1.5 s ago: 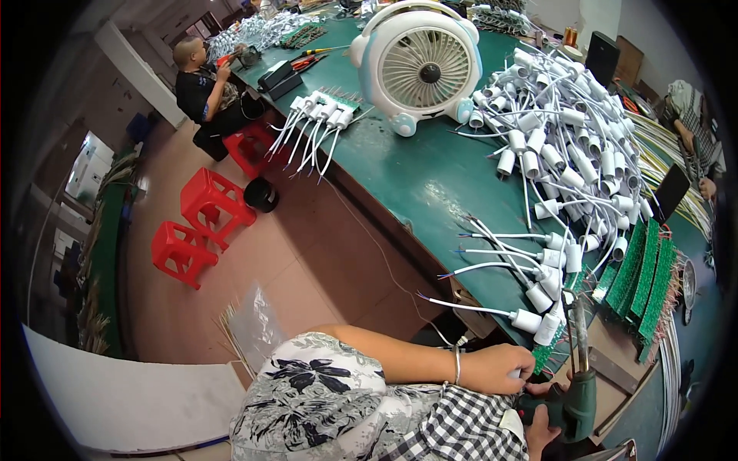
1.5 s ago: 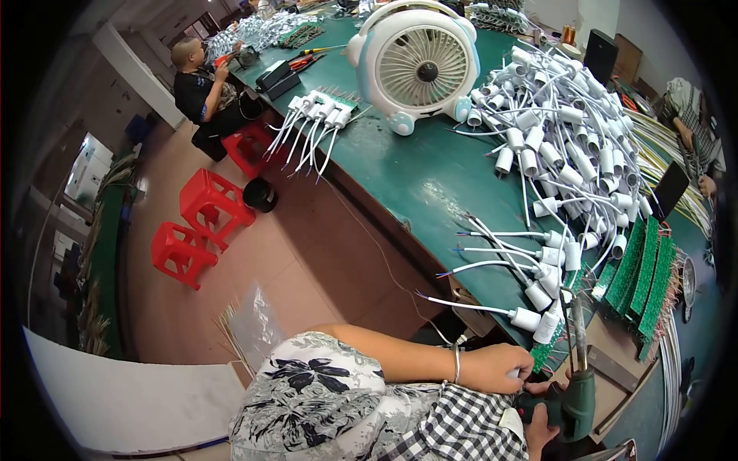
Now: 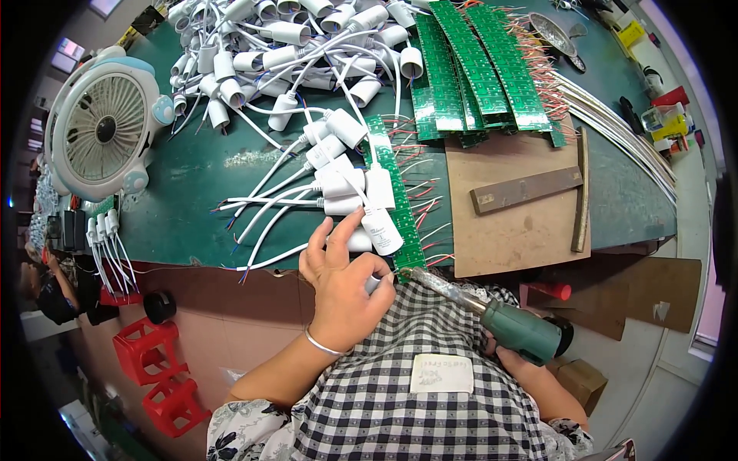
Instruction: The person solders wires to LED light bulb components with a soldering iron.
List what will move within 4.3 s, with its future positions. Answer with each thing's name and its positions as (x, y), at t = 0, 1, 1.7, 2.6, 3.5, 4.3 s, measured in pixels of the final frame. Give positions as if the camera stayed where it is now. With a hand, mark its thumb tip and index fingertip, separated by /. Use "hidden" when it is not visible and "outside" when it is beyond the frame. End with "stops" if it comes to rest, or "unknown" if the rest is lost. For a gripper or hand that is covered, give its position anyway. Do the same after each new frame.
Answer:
green soldering gun: (503, 322) (504, 321) (495, 321) (530, 302) (587, 269) (574, 227)
green circuit strip with attached white sockets: (375, 196) (374, 194) (373, 194) (374, 192) (307, 192) (33, 272)
left hand: (384, 282)/(380, 281) (382, 281)/(381, 280) (386, 277)/(383, 275) (385, 278)/(382, 277) (222, 281)/(256, 267) (35, 269)/(32, 269)
right hand: (486, 350)/(489, 329) (489, 348)/(491, 328) (483, 345)/(489, 322) (515, 334)/(515, 294) (568, 304)/(565, 266) (551, 267)/(538, 239)

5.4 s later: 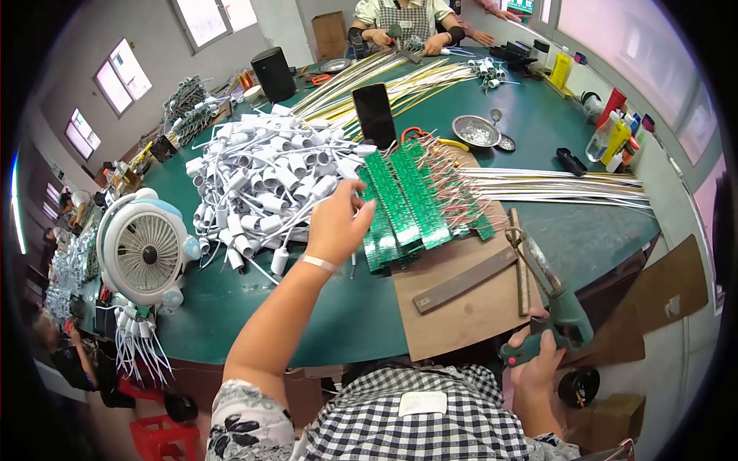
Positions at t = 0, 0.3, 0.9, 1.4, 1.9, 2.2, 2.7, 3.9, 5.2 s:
green soldering gun: (564, 309) (583, 294) (562, 303) (548, 301) (552, 302) (544, 299) (516, 293) (426, 312) (410, 317)
green circuit strip with red and white leads: (390, 198) (383, 201) (322, 245) (358, 327) stops
flat rusty metal file: (466, 281) (466, 281) (466, 281) (466, 281) (465, 280) (425, 294) (419, 299) stops
white lamp socket with cable: hidden hidden hidden hidden hidden hidden (229, 240) (312, 297) (316, 298)
left hand: (372, 205)/(363, 192) (385, 187)/(358, 167) (309, 216)/(305, 211) (375, 306)/(369, 298) (442, 306)/(433, 290) (394, 318)/(393, 295) (233, 258)/(238, 241) (323, 294)/(321, 292) (324, 295)/(323, 294)
right hand: (548, 330)/(551, 305) (572, 315)/(570, 294) (549, 328)/(546, 306) (532, 332)/(531, 304) (538, 332)/(534, 306) (533, 329)/(529, 303) (503, 322)/(502, 297) (417, 343)/(419, 325) (404, 342)/(402, 330)

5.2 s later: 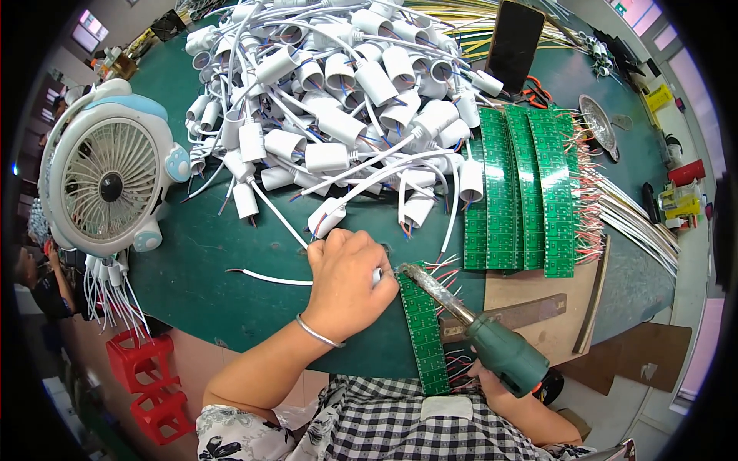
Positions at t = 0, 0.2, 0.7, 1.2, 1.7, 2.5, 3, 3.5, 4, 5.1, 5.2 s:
green soldering gun: (488, 335) (483, 332) (484, 332) (505, 329) (528, 334) (524, 343) (515, 336) (529, 347) (510, 350) (488, 343) (486, 343)
white lamp socket with cable: hidden hidden hidden hidden hidden (233, 60) (356, 323) (359, 304) (366, 299) (371, 290) (372, 289)
left hand: (381, 277)/(380, 275) (381, 277)/(380, 275) (382, 277)/(379, 275) (383, 276)/(380, 274) (386, 270)/(380, 268) (241, 77)/(233, 44) (375, 326)/(373, 313) (378, 302)/(376, 297) (386, 298)/(386, 293) (385, 289)/(384, 288) (386, 288)/(385, 287)
right hand: (474, 366)/(473, 347) (474, 364)/(475, 350) (472, 366)/(474, 345) (480, 369)/(484, 338) (508, 370)/(517, 333) (500, 378)/(519, 340) (496, 371)/(503, 344) (504, 381)/(513, 343) (492, 390)/(497, 348) (474, 377)/(478, 357) (474, 377)/(477, 358)

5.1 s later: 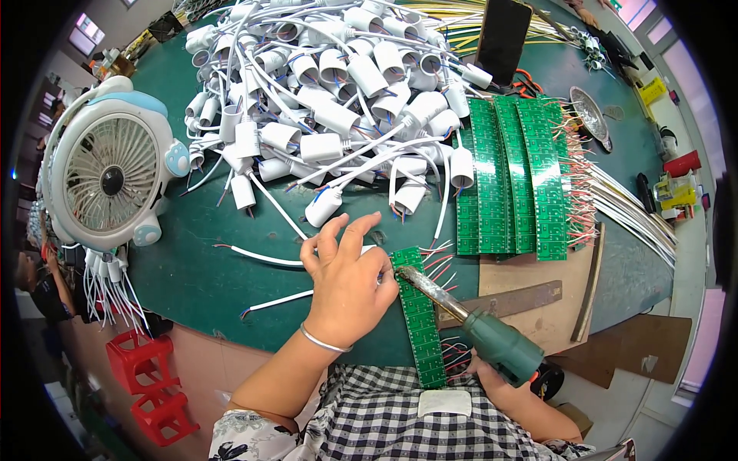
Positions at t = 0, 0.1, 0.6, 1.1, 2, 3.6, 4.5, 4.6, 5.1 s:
green soldering gun: (484, 331) (483, 331) (499, 333) (492, 333) (493, 331) (528, 339) (506, 341) (501, 341) (488, 347)
white lamp socket with cable: (238, 158) (238, 158) (238, 158) (238, 158) (238, 158) (242, 164) (363, 291) (366, 296) (369, 295)
left hand: (380, 276)/(379, 275) (381, 276)/(380, 275) (383, 274)/(379, 274) (383, 280)/(381, 279) (383, 280)/(382, 278) (237, 174)/(235, 147) (380, 299)/(381, 296) stops
right hand: (471, 365)/(475, 345) (471, 365)/(474, 346) (478, 365)/(478, 354) (478, 368)/(482, 339) (476, 364)/(476, 353) (508, 375)/(516, 341) (493, 374)/(498, 343) (486, 374)/(489, 351) (476, 378)/(477, 358)

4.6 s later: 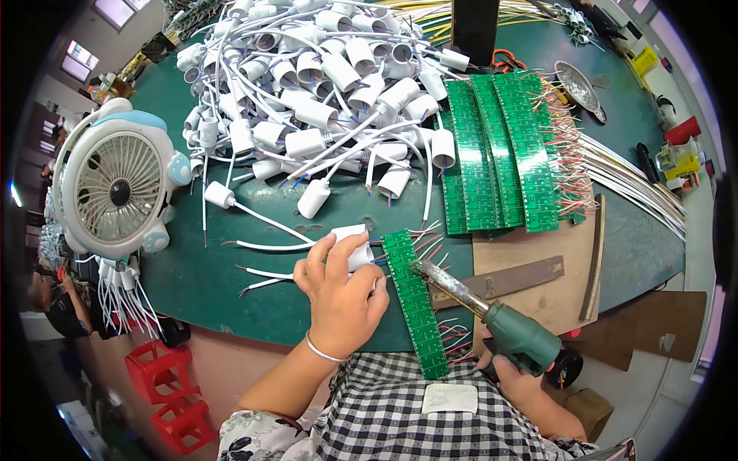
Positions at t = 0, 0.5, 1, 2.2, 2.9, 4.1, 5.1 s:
green soldering gun: (503, 323) (492, 330) (485, 331) (485, 328) (531, 320) (518, 330) (486, 339)
white lamp socket with cable: (362, 282) (366, 282) (367, 283) (370, 283) (374, 265) (362, 268) (362, 268)
white lamp socket with cable: (219, 195) (219, 195) (219, 195) (219, 195) (219, 195) (371, 323) (369, 296)
left hand: (375, 284)/(375, 282) (380, 281)/(378, 281) (378, 283)/(380, 281) (380, 282)/(380, 280) (391, 271)/(384, 270) (387, 327)/(384, 302) (383, 295)/(383, 292)
right hand: (490, 358)/(491, 333) (480, 363)/(481, 342) (477, 359)/(476, 343) (477, 359)/(476, 348) (507, 358)/(514, 325) (503, 369)/(510, 330) (474, 377)/(478, 356)

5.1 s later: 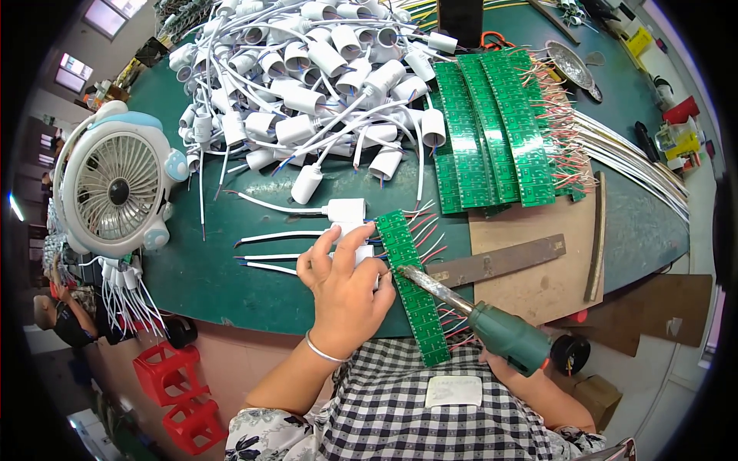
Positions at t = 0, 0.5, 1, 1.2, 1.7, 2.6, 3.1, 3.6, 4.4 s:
green soldering gun: (489, 323) (495, 319) (526, 284) (473, 232) (445, 228) (489, 322) (503, 321) (497, 326) (488, 325)
right hand: (478, 363)/(481, 340) (482, 359)/(482, 338) (503, 334)/(500, 278) (461, 297)/(452, 226) (432, 294)/(429, 232) (479, 355)/(477, 338) (484, 351)/(484, 333) (481, 359)/(479, 345) (479, 358)/(478, 339)

